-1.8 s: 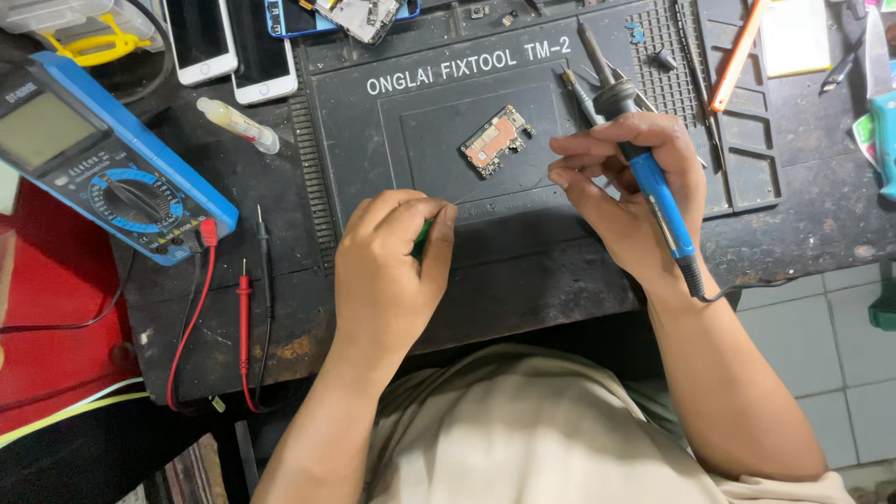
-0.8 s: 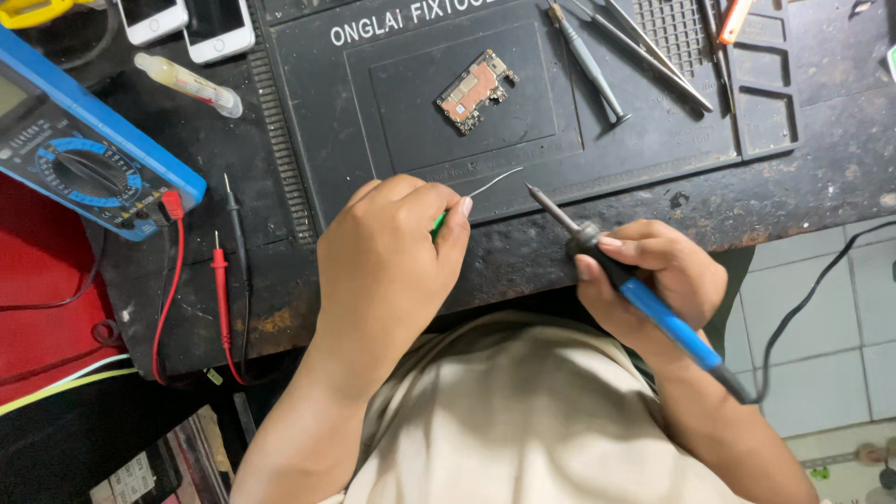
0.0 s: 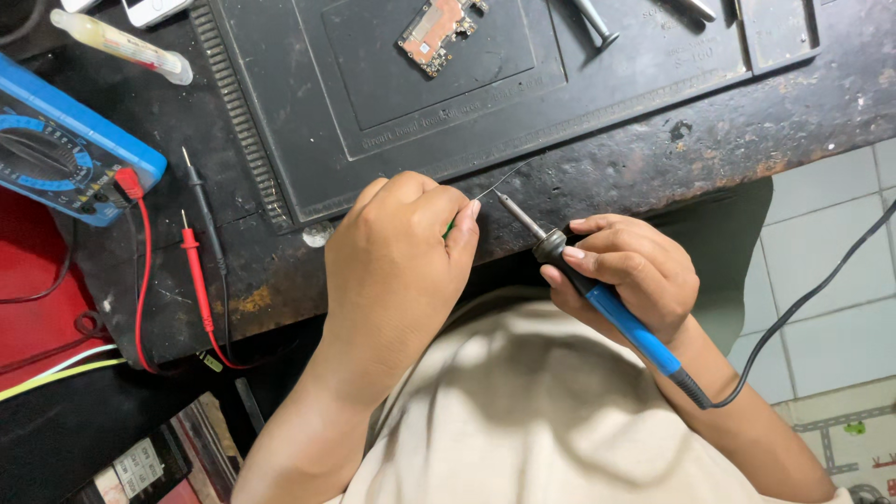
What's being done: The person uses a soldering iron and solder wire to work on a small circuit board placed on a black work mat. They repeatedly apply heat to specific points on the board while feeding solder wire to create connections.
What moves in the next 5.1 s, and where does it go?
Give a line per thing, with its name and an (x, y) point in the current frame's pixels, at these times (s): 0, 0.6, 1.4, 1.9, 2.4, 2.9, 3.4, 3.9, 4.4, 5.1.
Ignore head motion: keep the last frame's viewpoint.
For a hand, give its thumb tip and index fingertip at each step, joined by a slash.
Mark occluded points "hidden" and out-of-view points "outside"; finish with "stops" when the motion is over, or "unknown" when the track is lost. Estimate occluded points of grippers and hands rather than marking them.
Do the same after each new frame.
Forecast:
blue-handled soldering iron: (589, 287) (574, 286) (634, 164) (597, 108) (645, 260) (588, 274) (570, 280) (660, 271) (720, 161) (695, 150)
green solder wire spool: (449, 230) hidden hidden hidden hidden hidden hidden (317, 148) (301, 27) (288, 28)
left hand: (464, 207)/(455, 226) (454, 202)/(441, 227) (428, 182)/(421, 195) (424, 182)/(430, 193) (439, 210)/(426, 236) (447, 209)/(434, 236) (450, 207)/(432, 233) (348, 115)/(338, 119) outside (528, 222)/(503, 166)
right hand: (548, 267)/(576, 261) (534, 267)/(560, 261) (540, 181)/(590, 147) (525, 131)/(587, 102) (620, 264)/(621, 227) (549, 262)/(580, 255) (532, 267)/(561, 263) (624, 256)/(651, 245) (680, 163)/(738, 132) (656, 138)/(656, 127)

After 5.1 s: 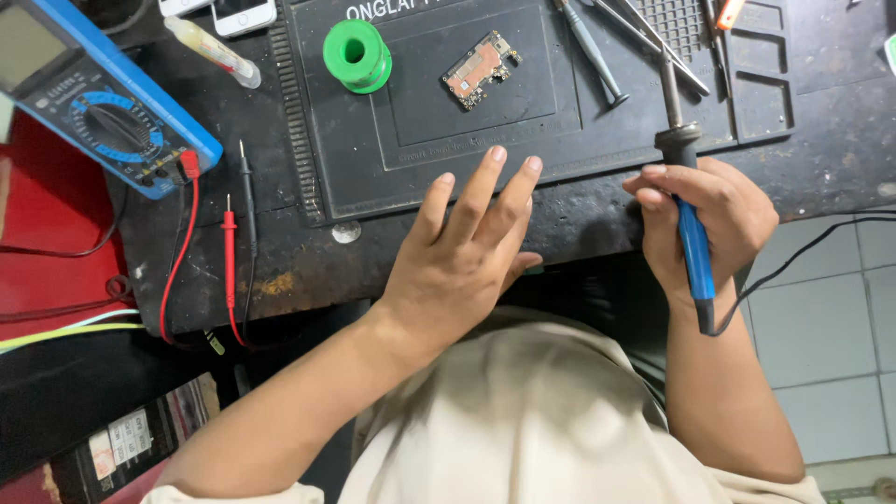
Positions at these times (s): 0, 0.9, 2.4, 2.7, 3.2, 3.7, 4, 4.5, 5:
blue-handled soldering iron: (685, 196) (698, 177) (675, 180) (675, 180) (611, 85) (587, 46) (635, 15) (629, 66) (605, 51)
short piece of solder wire: hidden (536, 229) (542, 267) (535, 227) (521, 153) (506, 68) (541, 41) (520, 66) (509, 64)
left hand: (537, 244)/(521, 193) (532, 261)/(527, 231) (534, 262)/(533, 267) (535, 248)/(527, 257) (501, 77)/(488, 86) (489, 52)/(476, 64) (460, 44)/outside (493, 68)/(505, 59) (510, 84)/(504, 32)
right hand: (653, 182)/(654, 175) (667, 162)/(677, 162) (646, 166)/(652, 160) (643, 167)/(651, 160) (533, 111)/(580, 84) (530, 66)/(565, 46) (559, 41)/(618, 18) (539, 73)/(608, 71) (533, 69)/(589, 54)

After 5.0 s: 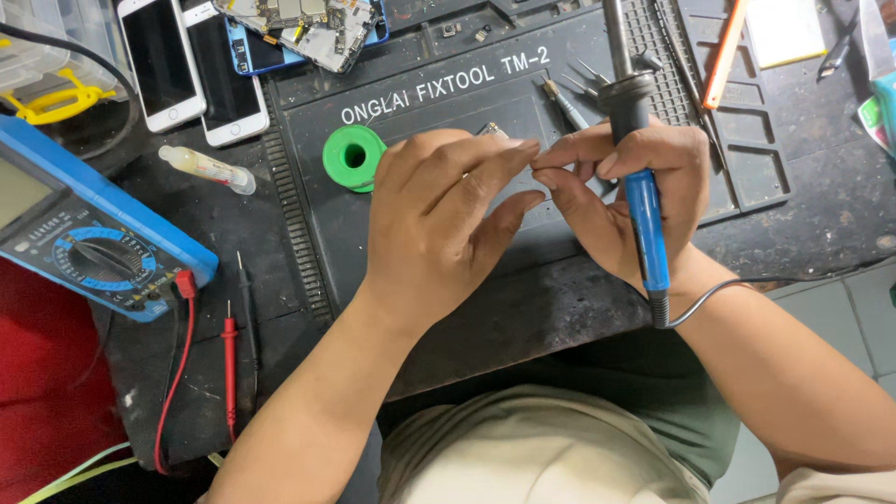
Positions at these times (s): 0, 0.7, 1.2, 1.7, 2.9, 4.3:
blue-handled soldering iron: (636, 162) (624, 139) (610, 133) (609, 137) (614, 253) (609, 246)
short piece of solder wire: (532, 169) (521, 157) (523, 154) (523, 159) (498, 150) (500, 152)
left hand: (537, 191)/(532, 149) (497, 157)/(499, 162) (490, 166)/(490, 142) (512, 163)/(513, 153) (475, 150)/(483, 159) (481, 151)/(484, 164)
right hand: (558, 176)/(620, 167) (544, 161)/(604, 139) (543, 161)/(592, 134) (541, 162)/(592, 137) (576, 249)/(605, 225) (567, 242)/(592, 222)

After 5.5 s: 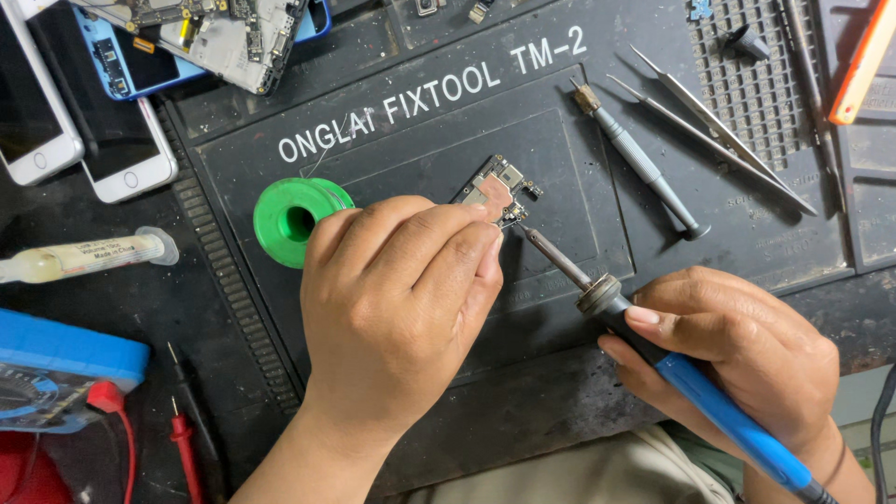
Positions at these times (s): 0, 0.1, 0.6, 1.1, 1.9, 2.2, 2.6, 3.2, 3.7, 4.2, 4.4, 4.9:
blue-handled soldering iron: (664, 358) (665, 358) (660, 355) (659, 358) (701, 364) (697, 364) stops
left hand: (475, 218)/(481, 243) (473, 220)/(483, 241) (459, 221)/(469, 244) stops
right hand: (602, 337)/(640, 320) (607, 338)/(641, 321) (598, 333)/(636, 317) (600, 337)/(637, 321) (644, 330)/(687, 316) (637, 330)/(680, 318) (642, 330)/(681, 313) (637, 323)/(679, 316) (639, 321)/(683, 316) (638, 328)/(675, 313) (647, 328)/(670, 301) (638, 327)/(677, 307)

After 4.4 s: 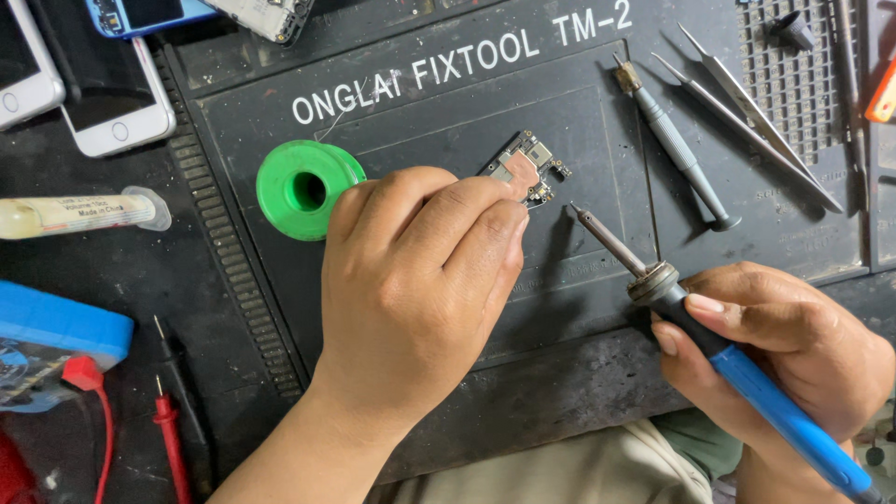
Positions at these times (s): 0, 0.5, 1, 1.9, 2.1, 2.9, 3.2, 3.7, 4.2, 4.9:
blue-handled soldering iron: (718, 351) (720, 349) (723, 351) (724, 329) stops

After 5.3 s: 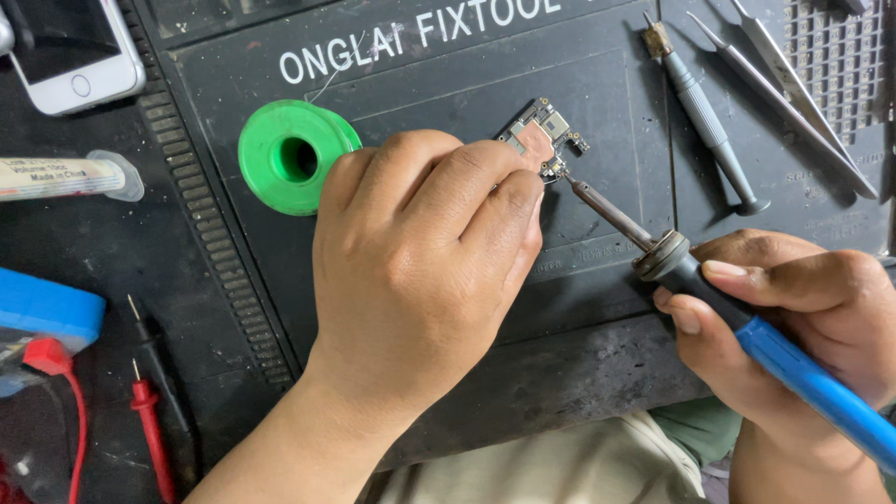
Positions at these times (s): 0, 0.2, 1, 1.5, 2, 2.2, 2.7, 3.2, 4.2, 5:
left hand: (509, 167)/(515, 191) (508, 170)/(514, 191) (513, 158)/(511, 191) (506, 177)/(514, 192) (506, 177)/(511, 195) (504, 174)/(511, 195) (509, 163)/(513, 191) (511, 164)/(514, 188) (515, 156)/(513, 189) (519, 150)/(512, 192)
right hand: (682, 307)/(727, 273) (695, 304)/(747, 277) (666, 305)/(719, 283) (663, 303)/(721, 281) (667, 303)/(723, 279) (671, 302)/(724, 281) (670, 305)/(720, 279) (668, 306)/(715, 278) (686, 309)/(734, 273) (670, 301)/(722, 276)

